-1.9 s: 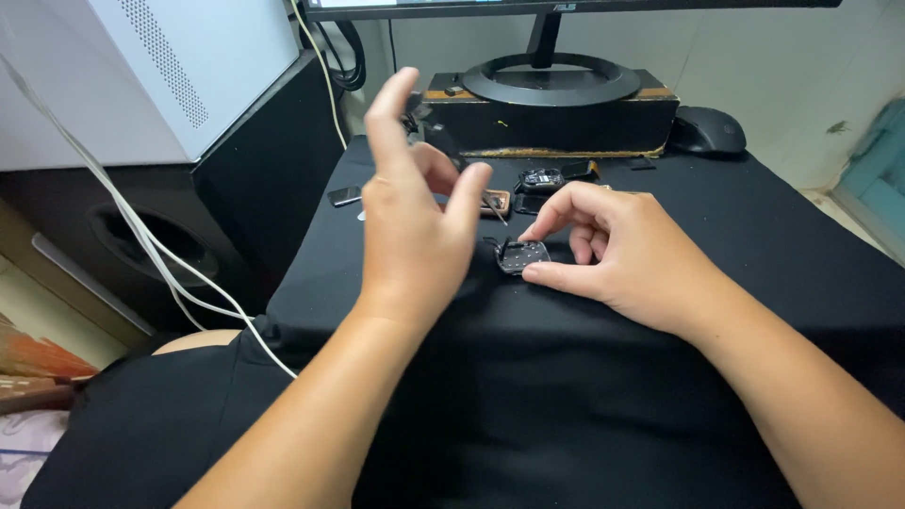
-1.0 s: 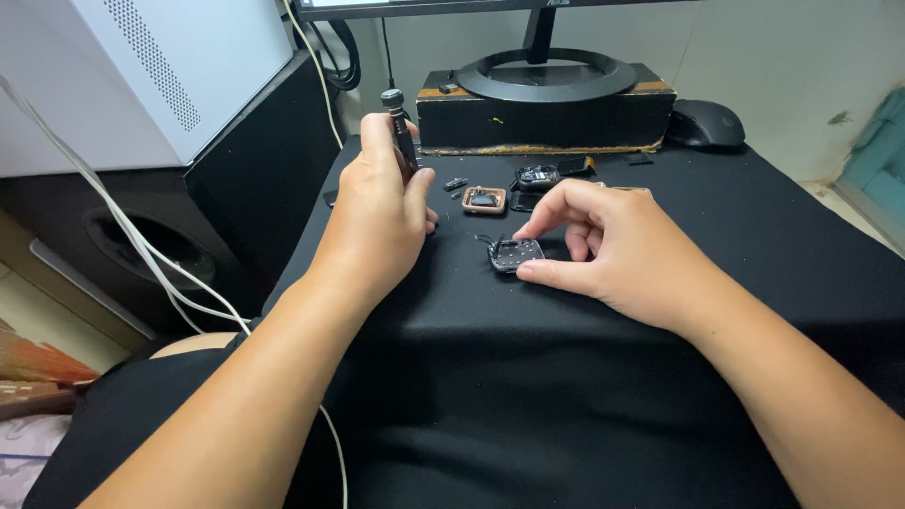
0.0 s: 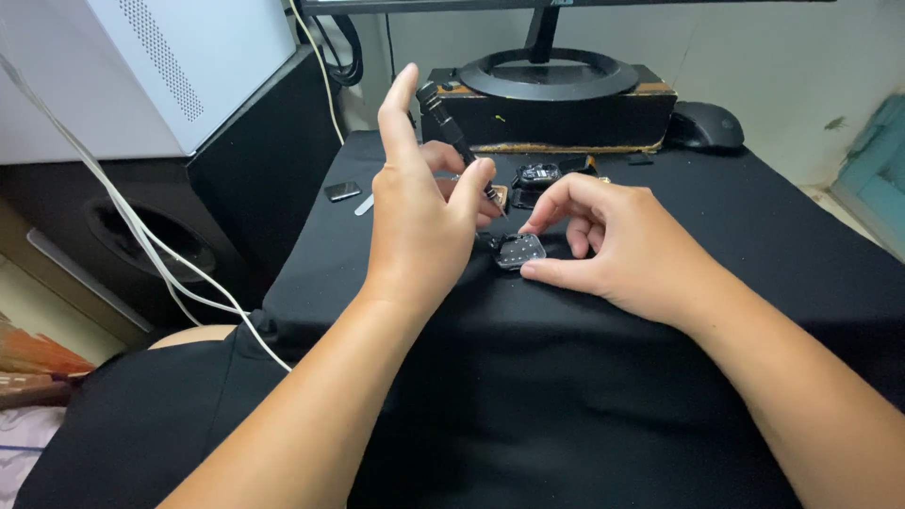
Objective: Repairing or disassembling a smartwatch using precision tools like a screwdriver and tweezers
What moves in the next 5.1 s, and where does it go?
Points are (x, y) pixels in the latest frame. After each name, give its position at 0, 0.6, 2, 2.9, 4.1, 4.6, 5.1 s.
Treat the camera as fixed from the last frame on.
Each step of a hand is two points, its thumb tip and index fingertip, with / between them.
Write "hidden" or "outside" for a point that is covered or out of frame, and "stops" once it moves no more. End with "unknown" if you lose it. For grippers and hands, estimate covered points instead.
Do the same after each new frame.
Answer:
black precision screwdriver: (457, 141) (479, 156) (515, 150) (515, 153) (520, 150) (511, 148) (512, 150)
left hand: (480, 165)/(416, 75) (499, 188)/(460, 89) (520, 185)/(523, 71) (523, 172)/(526, 82) (520, 179)/(528, 76) (520, 179)/(519, 75) (516, 194)/(519, 74)

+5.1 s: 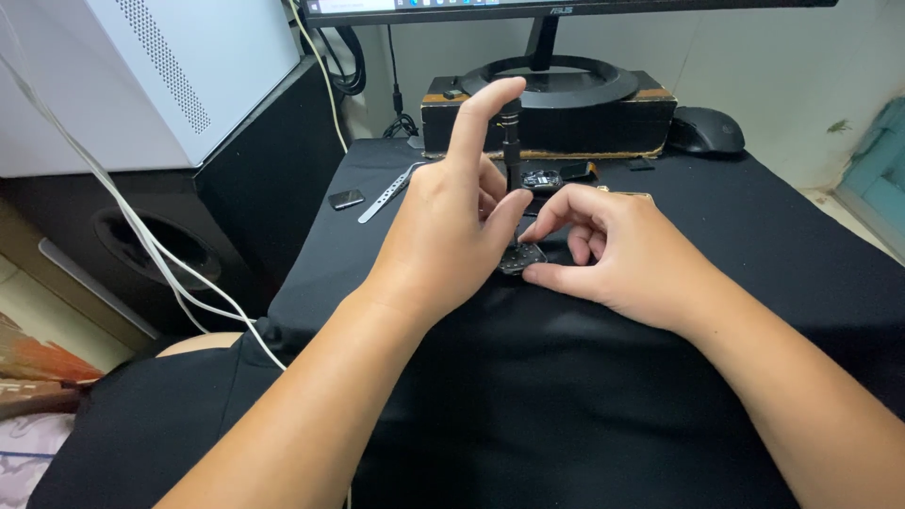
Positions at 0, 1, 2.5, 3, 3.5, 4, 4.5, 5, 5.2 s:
black precision screwdriver: (512, 160) (508, 159) (394, 136) (366, 155) (411, 131) (482, 165) (536, 161) stops
left hand: (516, 202)/(517, 86) (510, 195)/(511, 83) (422, 168)/(351, 78) (385, 171)/(365, 148) (438, 154)/(393, 90) (502, 199)/(471, 101) (522, 197)/(558, 87) (531, 181)/(559, 88) (529, 182)/(560, 85)

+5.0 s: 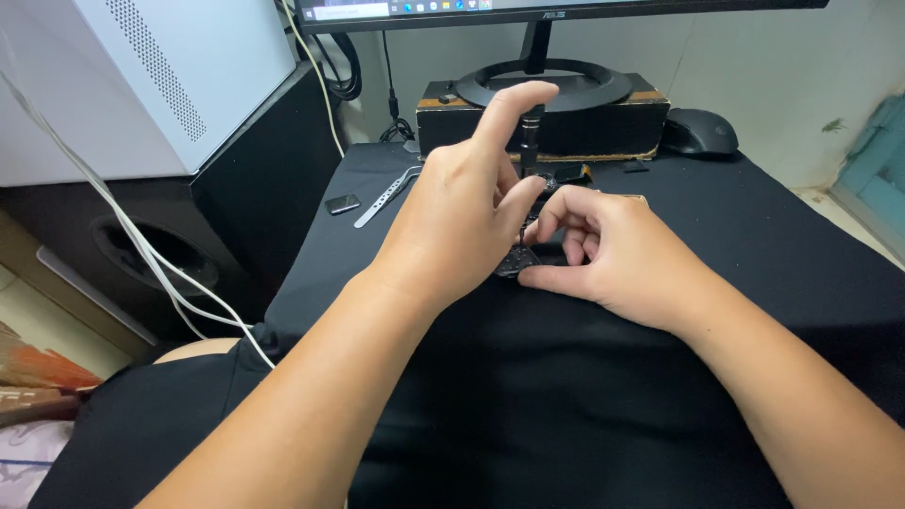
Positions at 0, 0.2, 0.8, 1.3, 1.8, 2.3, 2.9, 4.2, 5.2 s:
left hand: (523, 185)/(549, 92) (521, 185)/(551, 90) (520, 190)/(550, 89) (520, 196)/(545, 87) (516, 202)/(542, 89) stops

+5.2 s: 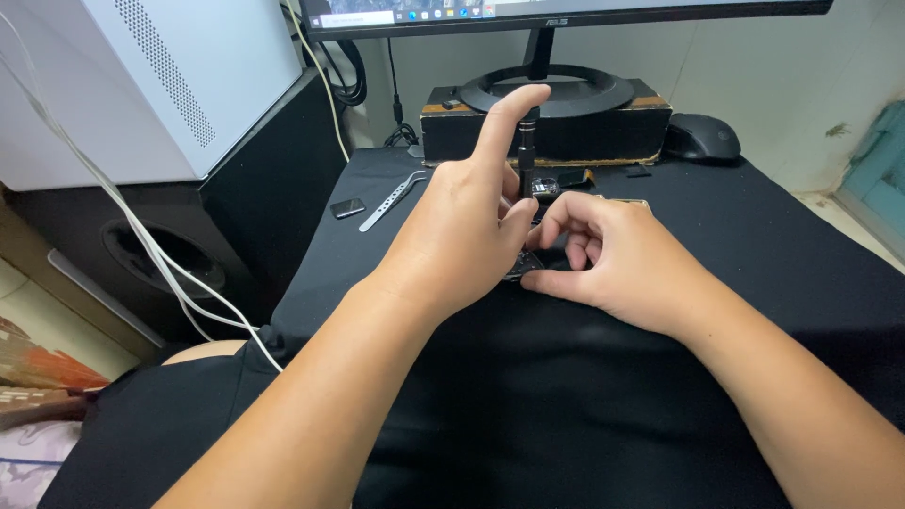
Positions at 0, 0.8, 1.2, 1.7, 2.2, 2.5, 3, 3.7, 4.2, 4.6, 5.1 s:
black precision screwdriver: (526, 167) (523, 165) (522, 167) (477, 150) (349, 163) (398, 160) (480, 184) (408, 151) (337, 175) (346, 165) (360, 162)
left hand: (519, 209)/(544, 91) (521, 207)/(537, 92) (520, 216)/(534, 91) (498, 192)/(460, 73) (369, 179)/(355, 160) (428, 182)/(406, 155) (500, 208)/(486, 177) (439, 169)/(412, 144) (355, 189)/(338, 170) (367, 179)/(345, 163) (364, 182)/(375, 177)
right hand: (523, 286)/(555, 258) (525, 287)/(552, 258) (527, 286)/(553, 258) (528, 284)/(550, 256) (526, 284)/(549, 258) (527, 285)/(548, 254) (525, 286)/(543, 251) (526, 287)/(546, 253) (526, 285)/(541, 257) stops

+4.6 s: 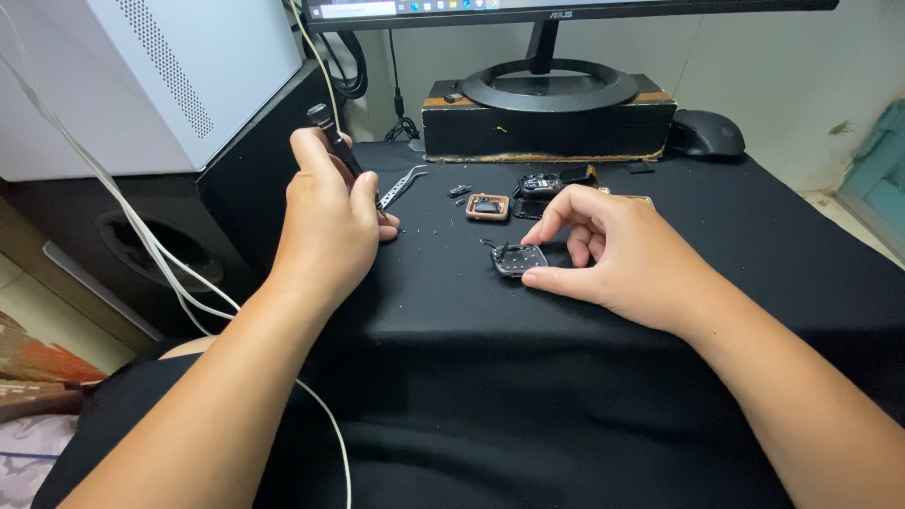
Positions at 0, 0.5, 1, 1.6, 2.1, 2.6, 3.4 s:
black precision screwdriver: (346, 158) (360, 155) (378, 211) (350, 140) hidden hidden (431, 105)
left hand: (367, 173)/(345, 156) (364, 175)/(375, 171) (396, 224)/(394, 230) (378, 148)/(380, 161) outside/(370, 53) (419, 37)/(411, 95) (451, 51)/(471, 108)

